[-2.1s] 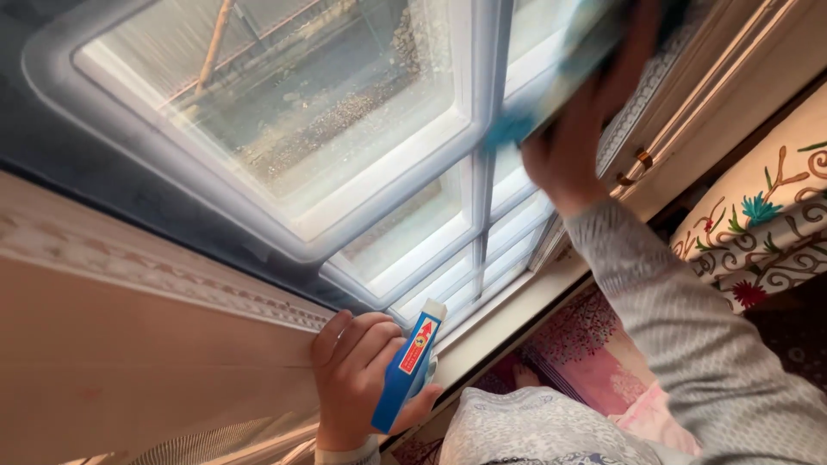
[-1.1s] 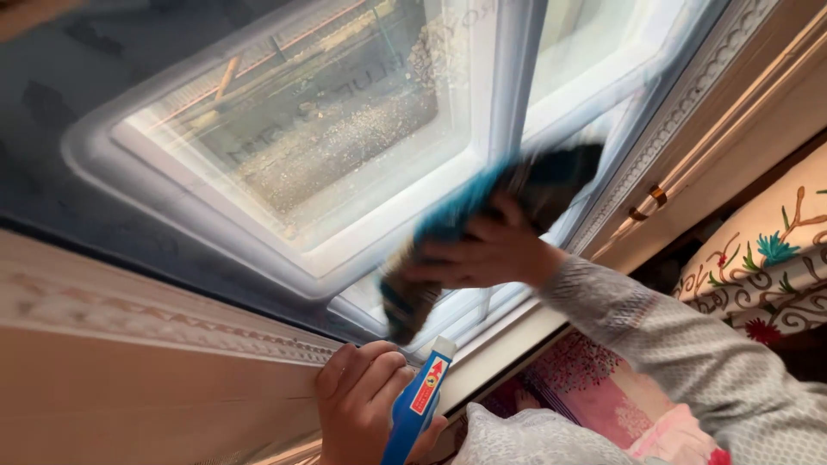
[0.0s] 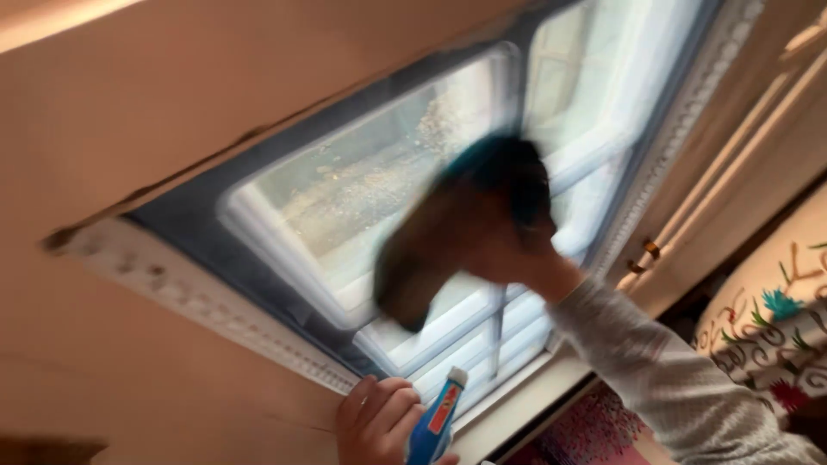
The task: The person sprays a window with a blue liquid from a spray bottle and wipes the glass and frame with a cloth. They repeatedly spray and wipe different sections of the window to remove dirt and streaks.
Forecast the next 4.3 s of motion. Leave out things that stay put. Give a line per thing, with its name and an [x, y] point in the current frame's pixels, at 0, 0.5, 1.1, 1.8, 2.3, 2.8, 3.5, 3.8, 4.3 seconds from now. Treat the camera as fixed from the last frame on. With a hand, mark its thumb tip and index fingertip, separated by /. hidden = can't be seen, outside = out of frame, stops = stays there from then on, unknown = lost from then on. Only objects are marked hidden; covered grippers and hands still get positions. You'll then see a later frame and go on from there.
clear spray bottle with blue trigger head: [434, 426] [432, 423] [426, 435] [431, 432] [424, 454] outside outside outside outside
teal, black and beige checked cloth: [463, 213] [470, 122] [561, 116] [438, 294] [535, 215] [539, 265] [543, 313] [517, 316] [453, 399]
left hand: [456, 456]/[419, 418] [458, 445]/[422, 412] [452, 452]/[415, 426] [454, 446]/[420, 413] [454, 459]/[420, 426] outside outside outside outside
right hand: [453, 230]/[437, 220] [383, 225]/[378, 216] [488, 184]/[529, 162] [439, 309]/[415, 303] [513, 247]/[506, 229] unknown

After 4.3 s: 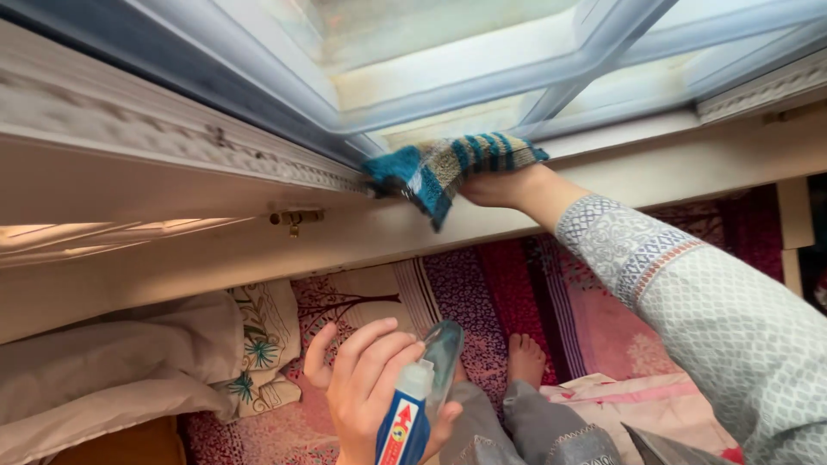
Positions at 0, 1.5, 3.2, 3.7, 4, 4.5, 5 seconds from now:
clear spray bottle with blue trigger head: [421, 398] outside hidden hidden hidden hidden hidden
teal, black and beige checked cloth: [446, 168] [714, 96] hidden hidden hidden hidden hidden
left hand: [453, 406]/[425, 351] outside unknown
right hand: [464, 179]/[450, 157] [758, 80]/[695, 30] unknown

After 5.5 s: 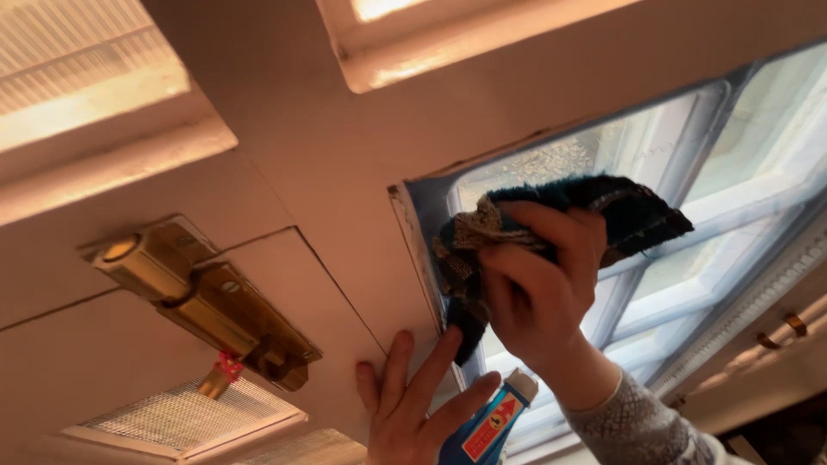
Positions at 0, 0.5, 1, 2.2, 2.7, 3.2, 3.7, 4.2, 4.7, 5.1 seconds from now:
clear spray bottle with blue trigger head: [483, 434] [494, 432] [482, 438] [754, 391] outside outside outside outside outside outside
teal, black and beige checked cloth: [543, 235] [565, 215] [612, 222] [553, 293] [530, 298] [543, 329] [527, 339] [574, 316] [581, 319] [515, 291]
left hand: [494, 429]/[494, 374] [506, 428]/[502, 380] [502, 426]/[498, 387] [578, 292]/[534, 276] [573, 277]/[503, 249] [571, 321]/[568, 289] [548, 340]/[544, 300] [607, 319]/[604, 284] [608, 318]/[612, 278] [589, 277]/[536, 239]
right hand: [493, 248]/[483, 251] [531, 245]/[496, 201] [560, 261]/[531, 222] [742, 428]/[719, 371] outside/[789, 363] outside/[800, 364] outside/[812, 370] outside/[811, 356] outside/[792, 359] outside/[783, 356]

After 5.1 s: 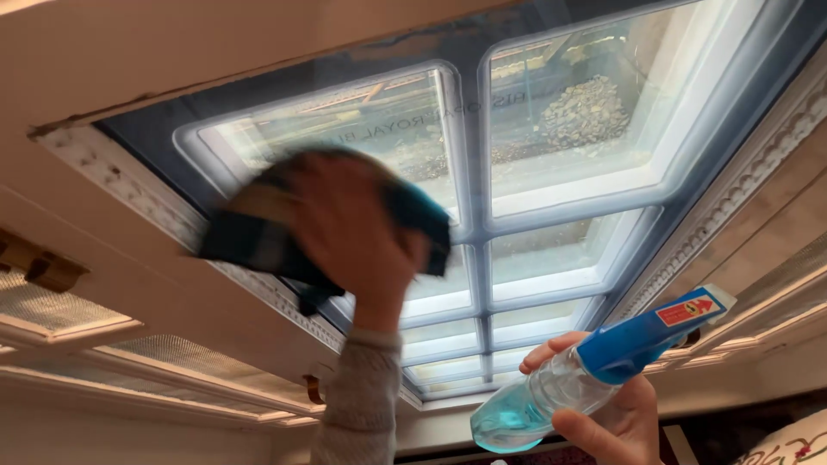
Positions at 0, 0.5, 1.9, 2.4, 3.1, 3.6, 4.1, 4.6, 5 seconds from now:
clear spray bottle with blue trigger head: [575, 378] [577, 368] [572, 366] [575, 368] [577, 366] [578, 362] [580, 364] [559, 363] [558, 362]
teal, black and beige checked cloth: [326, 222] [332, 222] [402, 259] [364, 291] [300, 189] [309, 205] [397, 241] [402, 253] [377, 277]
left hand: [409, 227]/[367, 181] [428, 228]/[355, 172] [435, 278]/[399, 224] [412, 295]/[369, 251] [390, 210]/[285, 138] [383, 225]/[308, 166] [439, 260]/[413, 217] [445, 254]/[398, 206] [445, 286]/[403, 235]
right hand: [563, 409]/[554, 341] [564, 400]/[556, 336] [559, 399]/[552, 339] [562, 401]/[556, 343] [564, 398]/[558, 338] [563, 392]/[560, 334] [565, 394]/[562, 336] [548, 395]/[542, 338] [545, 389]/[544, 332]

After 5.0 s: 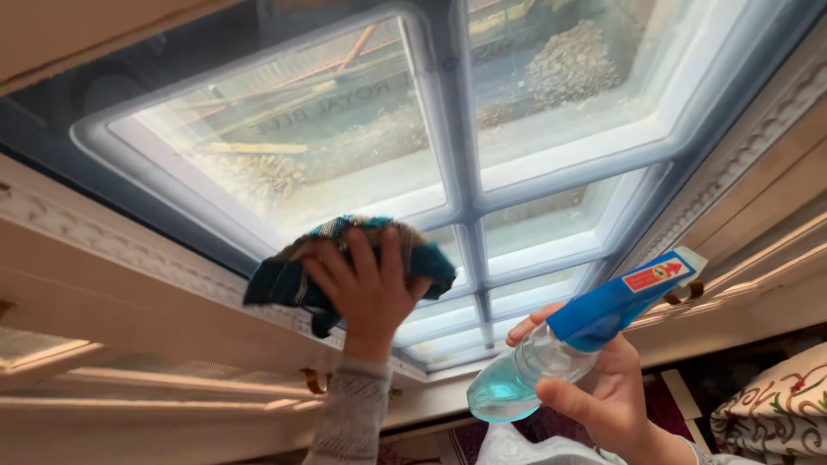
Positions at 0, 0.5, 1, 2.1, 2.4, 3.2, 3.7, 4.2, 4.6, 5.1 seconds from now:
clear spray bottle with blue trigger head: [556, 351] [574, 346] [560, 355] [552, 378] [545, 382] [554, 373] [566, 366] [571, 370] [570, 372] [614, 373]
teal, black and beige checked cloth: [351, 267] [333, 267] [313, 251] [375, 273] [238, 202] [429, 265] [414, 250] [408, 215] [474, 235] [521, 220]
left hand: [428, 271]/[378, 217] [397, 275]/[304, 223] [392, 265]/[299, 204] [434, 275]/[395, 223] [368, 203]/[238, 135] [469, 275]/[472, 230] [464, 268]/[449, 209] [453, 236]/[416, 160] [493, 215]/[518, 175] [539, 224]/[578, 209]
right hand: [543, 383]/[538, 318] [559, 381]/[557, 316] [552, 392]/[545, 326] [536, 411]/[533, 344] [530, 413]/[526, 349] [539, 401]/[537, 341] [551, 396]/[547, 333] [561, 401]/[552, 339] [559, 402]/[552, 337] [595, 399]/[592, 340]

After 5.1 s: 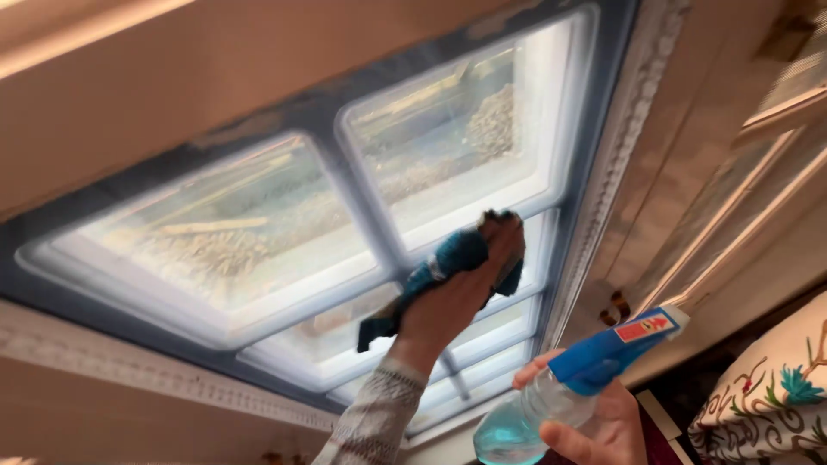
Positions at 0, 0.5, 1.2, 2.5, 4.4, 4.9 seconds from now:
clear spray bottle with blue trigger head: [560, 394] [594, 400] [590, 415] [598, 417] hidden hidden
teal, black and beige checked cloth: [455, 269] [484, 252] [497, 170] [554, 184] [412, 215] [511, 188]
left hand: [471, 269]/[500, 249] [497, 241]/[532, 195] [541, 184]/[566, 103] [584, 187]/[650, 128] [465, 221]/[437, 136] [559, 178]/[583, 108]
right hand: [546, 424]/[537, 367] [577, 428]/[571, 373] [577, 448]/[565, 394] [585, 444]/[570, 395] unknown

